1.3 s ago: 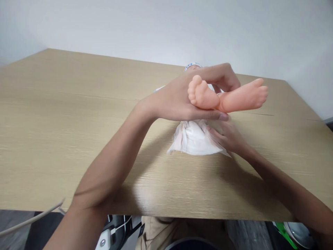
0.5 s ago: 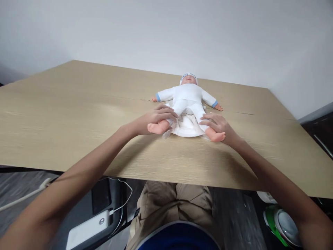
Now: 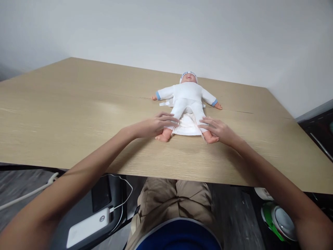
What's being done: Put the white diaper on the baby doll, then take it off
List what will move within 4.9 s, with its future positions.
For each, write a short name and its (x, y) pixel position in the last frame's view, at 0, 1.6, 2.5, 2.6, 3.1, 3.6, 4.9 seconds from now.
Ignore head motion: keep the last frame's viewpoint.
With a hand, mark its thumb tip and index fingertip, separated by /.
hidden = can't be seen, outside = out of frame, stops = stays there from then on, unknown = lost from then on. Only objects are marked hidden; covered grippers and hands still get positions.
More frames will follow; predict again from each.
baby doll in white outfit: (187, 99) (185, 105) stops
white diaper: (187, 126) (186, 101) (183, 115) (183, 115) (185, 120) stops
left hand: (164, 129)/(179, 127) (181, 86)/(177, 92) unknown
right hand: (209, 130)/(198, 128) (194, 89)/(193, 94) (199, 108)/(201, 109) (204, 110)/(207, 111) (203, 118)/(204, 117) (202, 119)/(205, 118) (207, 116)/(205, 117)

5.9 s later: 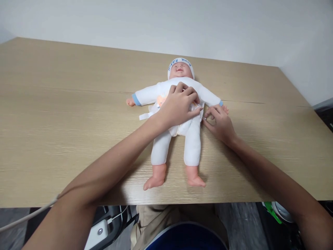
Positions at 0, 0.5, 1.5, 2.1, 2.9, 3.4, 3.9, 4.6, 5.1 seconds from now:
white diaper: (180, 122) (180, 121) (179, 121) (180, 120) (176, 116) (180, 118) (176, 120) (174, 117) (177, 117)
left hand: (201, 109)/(198, 106) (201, 108)/(198, 105) (199, 114)/(197, 99) (198, 113)/(199, 97) (153, 108)/(152, 101) (149, 118)/(145, 118) (144, 106)/(144, 116) (162, 93)/(159, 106) (162, 99)/(160, 97)
right hand: (204, 119)/(204, 119) (199, 120)/(200, 118) (194, 99)/(204, 106) (195, 105)/(193, 103) (199, 111)/(190, 94) (161, 97)/(153, 93) (156, 112)/(163, 117) (158, 90)/(171, 102) (167, 99)/(173, 101)

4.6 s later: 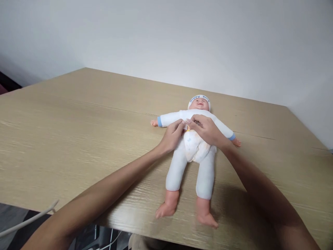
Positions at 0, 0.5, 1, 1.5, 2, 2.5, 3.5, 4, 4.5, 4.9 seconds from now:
left hand: (187, 122)/(182, 131) (183, 125)/(181, 123) (187, 155)/(188, 155) (193, 159)/(181, 158) (191, 157)/(187, 157) (190, 157)/(182, 158) (192, 154)/(191, 149) (195, 156)/(191, 155) (193, 151)/(192, 152) (191, 150)/(188, 149)
right hand: (185, 120)/(193, 130) (189, 127)/(194, 128) (186, 178)/(185, 173) (203, 164)/(204, 163) (202, 165)/(197, 158) (198, 165)/(200, 156) (200, 158)/(204, 162) (197, 157)/(196, 155) (200, 157)/(198, 152) (201, 163)/(203, 154)

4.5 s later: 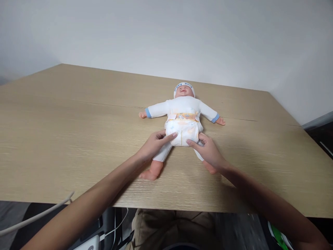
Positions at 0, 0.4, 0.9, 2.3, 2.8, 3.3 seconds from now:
baby doll in white outfit: (184, 117) (184, 117) (184, 117) outside outside outside
white diaper: (183, 129) (183, 130) (184, 129) outside outside outside
left hand: (179, 134)/(180, 137) (177, 133)/(175, 135) (160, 118)/(154, 110) unknown
right hand: (187, 141)/(185, 137) (189, 146)/(191, 139) (217, 126)/(221, 116) (234, 192)/(217, 173) outside/(210, 232) outside

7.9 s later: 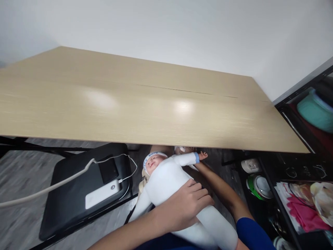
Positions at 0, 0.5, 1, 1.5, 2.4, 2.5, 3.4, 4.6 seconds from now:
baby doll in white outfit: (174, 191) (175, 190) (175, 193) (174, 193) (187, 204) (187, 176) (183, 113) (180, 88)
left hand: (200, 212)/(210, 205) (203, 208)/(210, 202) (203, 209)/(216, 204) (178, 204)/(187, 193) (141, 193)/(139, 172) (153, 166)/(152, 150) (164, 103)/(158, 101) (159, 85)/(156, 79)

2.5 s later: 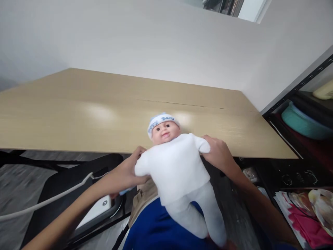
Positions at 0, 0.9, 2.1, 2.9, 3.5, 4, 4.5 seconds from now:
baby doll in white outfit: (181, 182) (179, 124) (177, 102) (178, 99) stops
white diaper: (181, 158) (181, 158) (181, 158) (181, 158) (184, 174) (185, 191) (172, 156)
left hand: (149, 174)/(149, 159) (161, 116)/(156, 114) (158, 100)/(155, 95) unknown
right hand: (202, 147)/(201, 146) (196, 119)/(197, 117) (194, 103)/(197, 100) unknown

